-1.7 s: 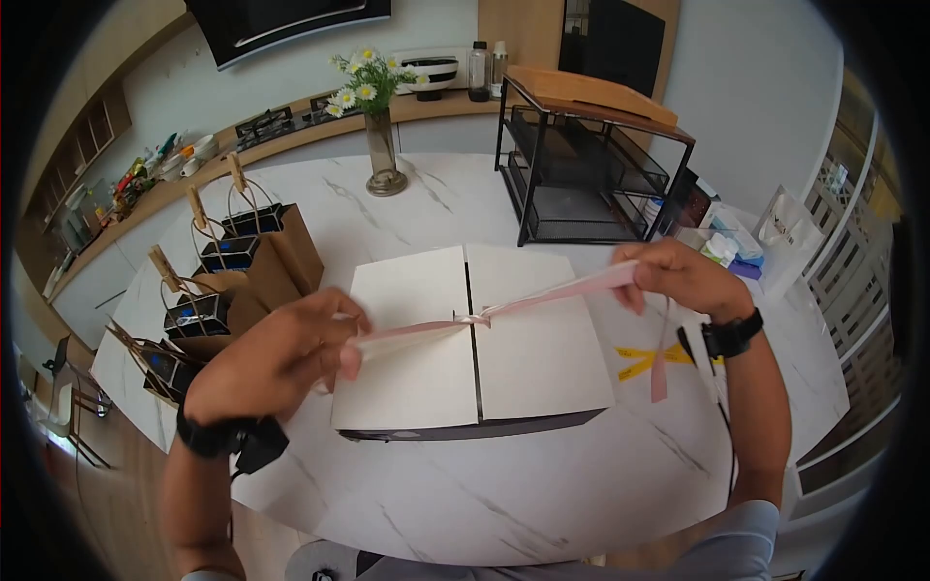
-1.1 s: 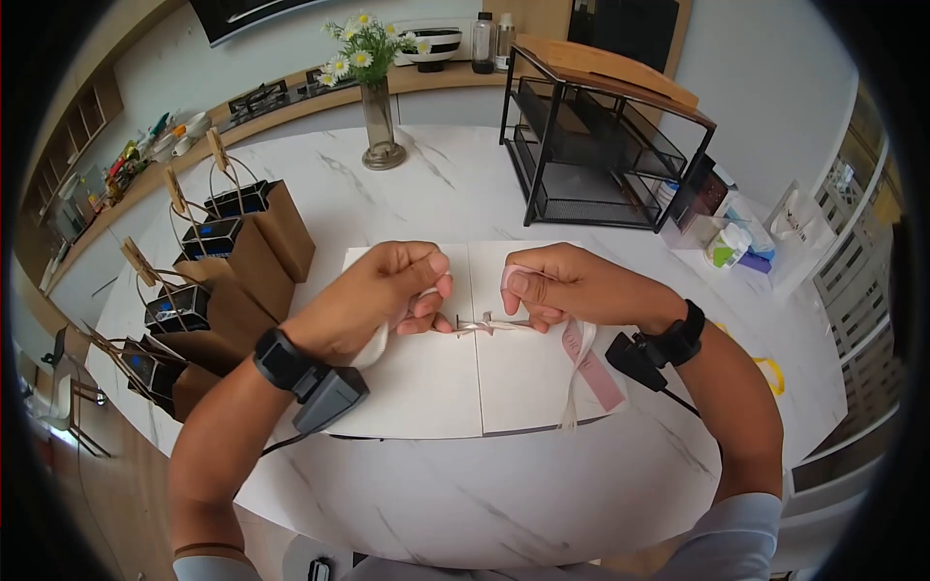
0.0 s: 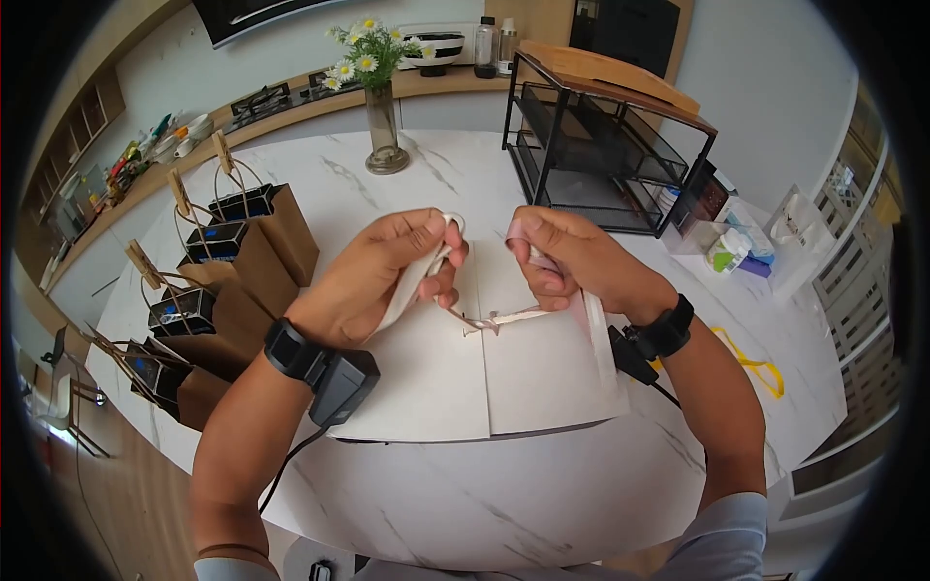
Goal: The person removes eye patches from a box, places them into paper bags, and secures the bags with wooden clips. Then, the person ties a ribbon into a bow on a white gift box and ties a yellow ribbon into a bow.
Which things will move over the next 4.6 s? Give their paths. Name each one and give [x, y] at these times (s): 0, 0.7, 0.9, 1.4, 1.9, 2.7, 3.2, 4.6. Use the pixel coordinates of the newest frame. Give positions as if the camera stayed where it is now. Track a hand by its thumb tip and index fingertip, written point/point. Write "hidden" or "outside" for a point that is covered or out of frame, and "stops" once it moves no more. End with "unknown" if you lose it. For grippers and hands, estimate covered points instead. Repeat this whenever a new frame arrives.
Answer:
pink and cream ribbon: [487, 320] [486, 323] [488, 321] [493, 322] [499, 252] [493, 272] [485, 289] [481, 298]
left hand: [447, 218]/[457, 251] [477, 260]/[490, 277] [484, 266]/[489, 288] [469, 235]/[477, 276] [485, 248]/[500, 264] [490, 266]/[511, 254] [486, 281]/[507, 268] [483, 264]/[483, 275]
right hand: [523, 212]/[521, 264] [517, 283]/[504, 301] [498, 288]/[496, 306] [518, 223]/[507, 262] [502, 225]/[497, 224] [488, 252]/[493, 270] [479, 270]/[483, 285] [488, 273]/[500, 279]

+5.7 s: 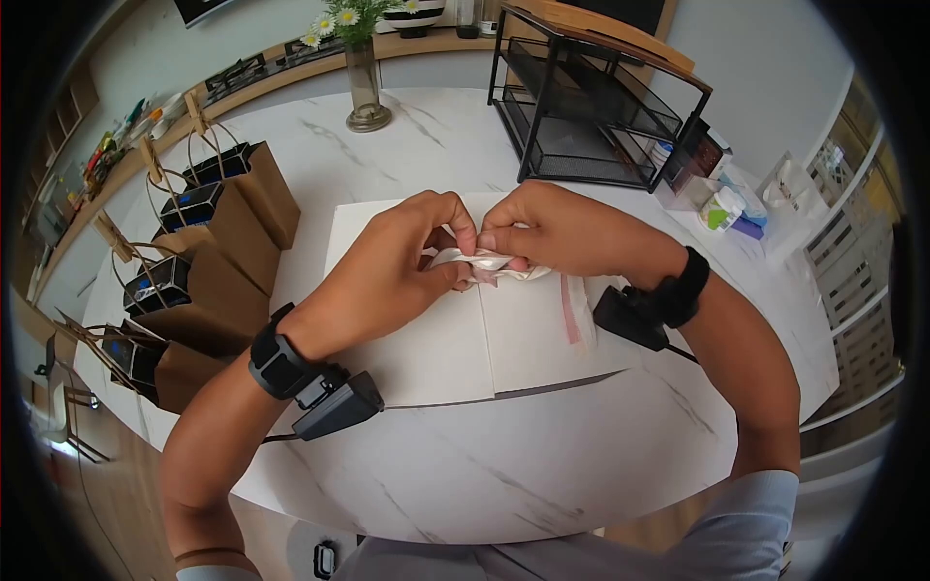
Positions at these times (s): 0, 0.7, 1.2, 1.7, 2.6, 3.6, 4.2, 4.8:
left hand: [455, 270]/[459, 247] [468, 294]/[446, 270] [466, 275]/[449, 272] [462, 289]/[452, 283] [422, 390]/[435, 373] [488, 252]/[495, 235] [464, 255]/[464, 244] [456, 265]/[458, 264]
right hand: [487, 237]/[497, 261] [470, 235]/[473, 263] [507, 259]/[488, 261] [506, 264]/[502, 259] [544, 189]/[542, 200] [582, 282]/[570, 285] [555, 217]/[525, 214] [587, 285]/[569, 286]

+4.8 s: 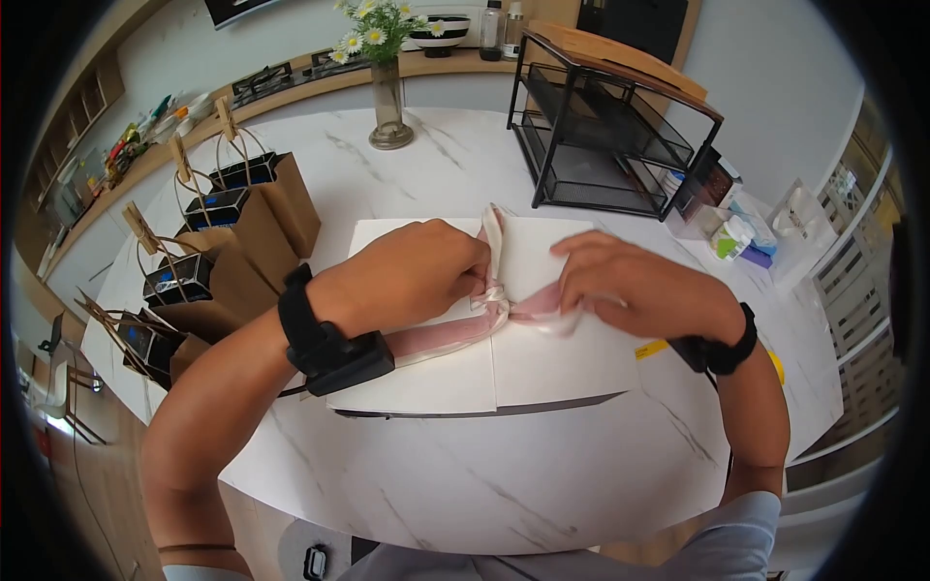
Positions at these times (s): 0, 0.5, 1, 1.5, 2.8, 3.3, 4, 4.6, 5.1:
pink and cream ribbon: [496, 302] [494, 273] [493, 287] [498, 302] [493, 295] [491, 297] [491, 296] [503, 289] [483, 296]
left hand: [468, 283]/[470, 283] [462, 281]/[461, 285] [461, 284]/[465, 283] [455, 296]/[455, 289] [457, 276]/[474, 265] [439, 284]/[451, 265] [415, 293]/[421, 264] [492, 225]/[501, 265] [481, 235]/[459, 271]
right hand: [591, 309]/[574, 308] [491, 350]/[454, 338] [512, 340]/[488, 329] [573, 355]/[578, 353] [549, 309]/[550, 293] [551, 307]/[555, 297] [558, 288]/[564, 285] [542, 248]/[526, 270] [534, 287]/[547, 293]

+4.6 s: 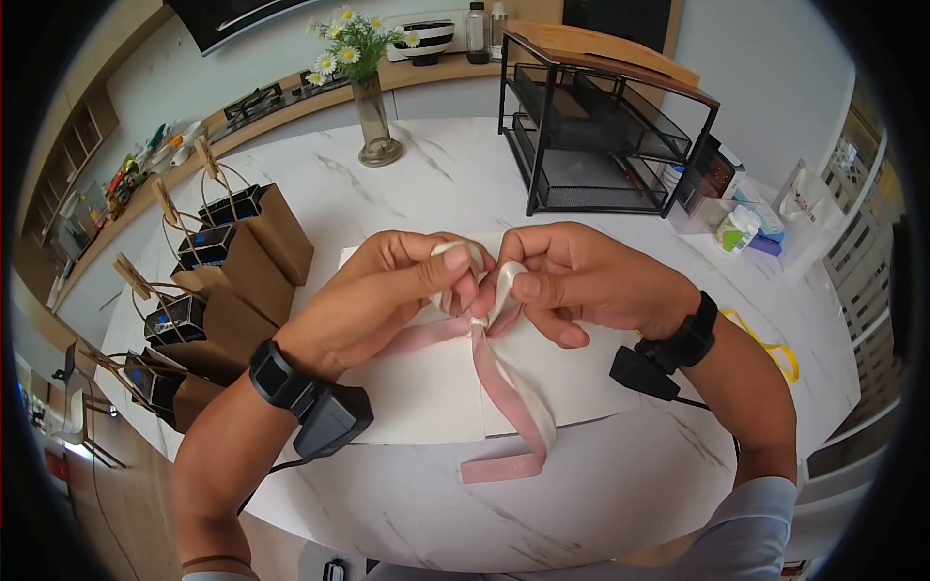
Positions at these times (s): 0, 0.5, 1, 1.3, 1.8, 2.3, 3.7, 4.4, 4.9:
left hand: [461, 257]/[476, 296] [462, 259]/[442, 298] [417, 318]/[381, 276] [440, 343]/[427, 316] [370, 379]/[370, 375] [375, 395]/[366, 391] [455, 268]/[458, 278] [460, 284]/[469, 279] [435, 274]/[440, 278]
right hand: [515, 277]/[505, 298] [521, 309]/[536, 314] [583, 263]/[554, 235] [518, 378]/[539, 338] [569, 346]/[575, 339] [583, 373]/[585, 358] [487, 277]/[497, 307] [525, 302]/[547, 325] [540, 303]/[557, 321]

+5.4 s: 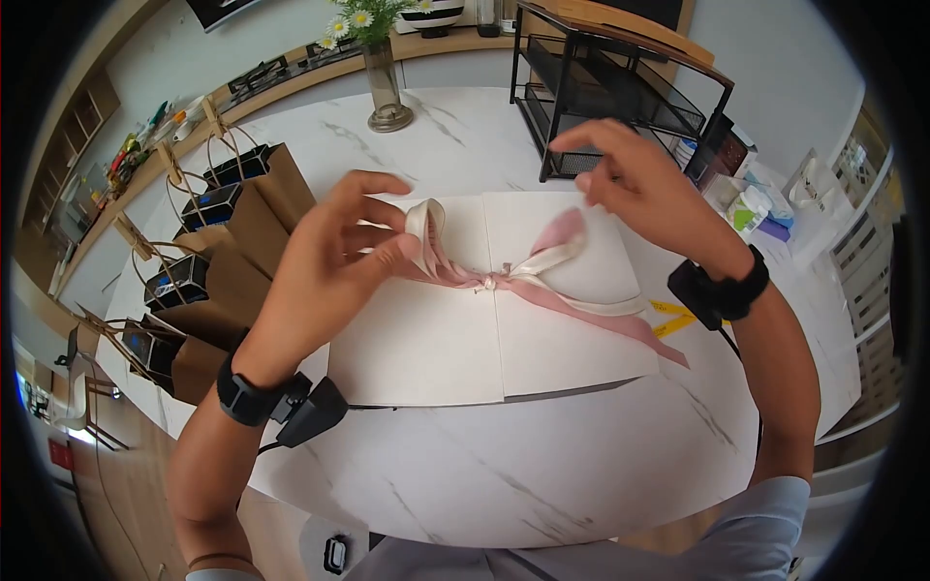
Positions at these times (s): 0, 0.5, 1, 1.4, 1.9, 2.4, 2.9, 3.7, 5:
left hand: [412, 245]/[405, 195] [434, 303]/[437, 268] [429, 299]/[414, 280] [430, 286]/[425, 273] [421, 293]/[408, 284] [414, 308]/[421, 300] [388, 350]/[391, 348] [355, 396]/[356, 391] [477, 215]/[482, 200]
right hand: [583, 186]/[566, 170] [552, 305]/[564, 285] [554, 317]/[552, 290] [593, 294]/[586, 305] [585, 293]/[582, 301] [579, 289]/[583, 300] [583, 328]/[605, 317] [608, 351]/[630, 338] [528, 256]/[516, 239]

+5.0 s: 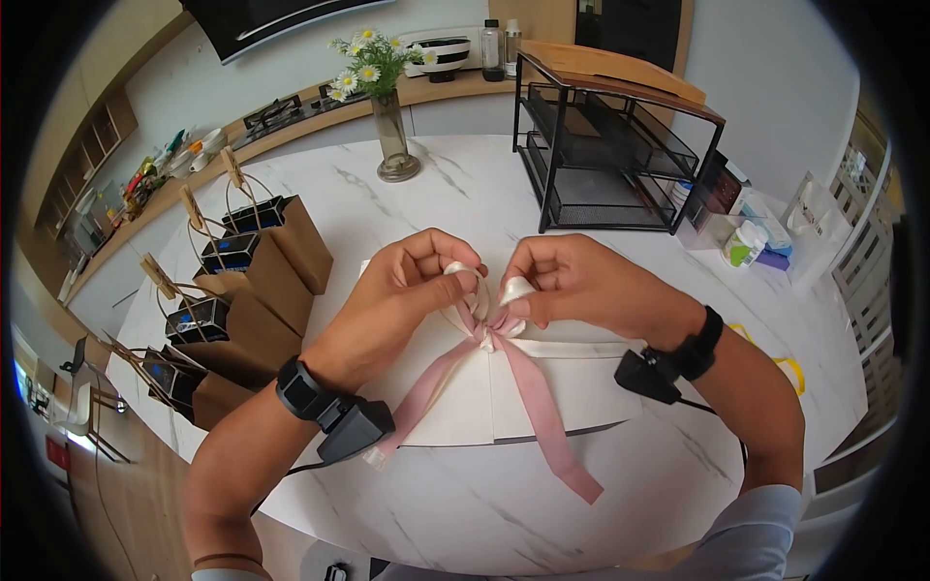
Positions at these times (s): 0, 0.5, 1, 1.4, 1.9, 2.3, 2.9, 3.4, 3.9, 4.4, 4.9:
pink and cream ribbon: [484, 333] [484, 334] [485, 334] [482, 336] [484, 334] [486, 336] [483, 334] [482, 309] [475, 243] [474, 251] [473, 287]
white gift box: [488, 350] [488, 350] [488, 350] [488, 350] [488, 350] [488, 350] [488, 350] [484, 313] [476, 234] [472, 234] [471, 246]
left hand: [470, 281]/[476, 265] [456, 302]/[455, 274] [449, 314]/[457, 293] [448, 282]/[468, 265] [456, 293]/[471, 287] [441, 305]/[450, 297] [405, 365]/[394, 295] [402, 370]/[361, 286] [410, 299]/[390, 222] [400, 307]/[402, 259] [391, 308]/[393, 294]
right hand: [515, 318]/[506, 300] [518, 304]/[516, 287] [544, 321]/[527, 304] [507, 307]/[495, 307] [520, 318]/[541, 331] [537, 319]/[548, 335] [628, 313]/[625, 263] [584, 342]/[593, 293] [564, 274]/[608, 205] [556, 275]/[598, 207] [541, 287]/[578, 232]

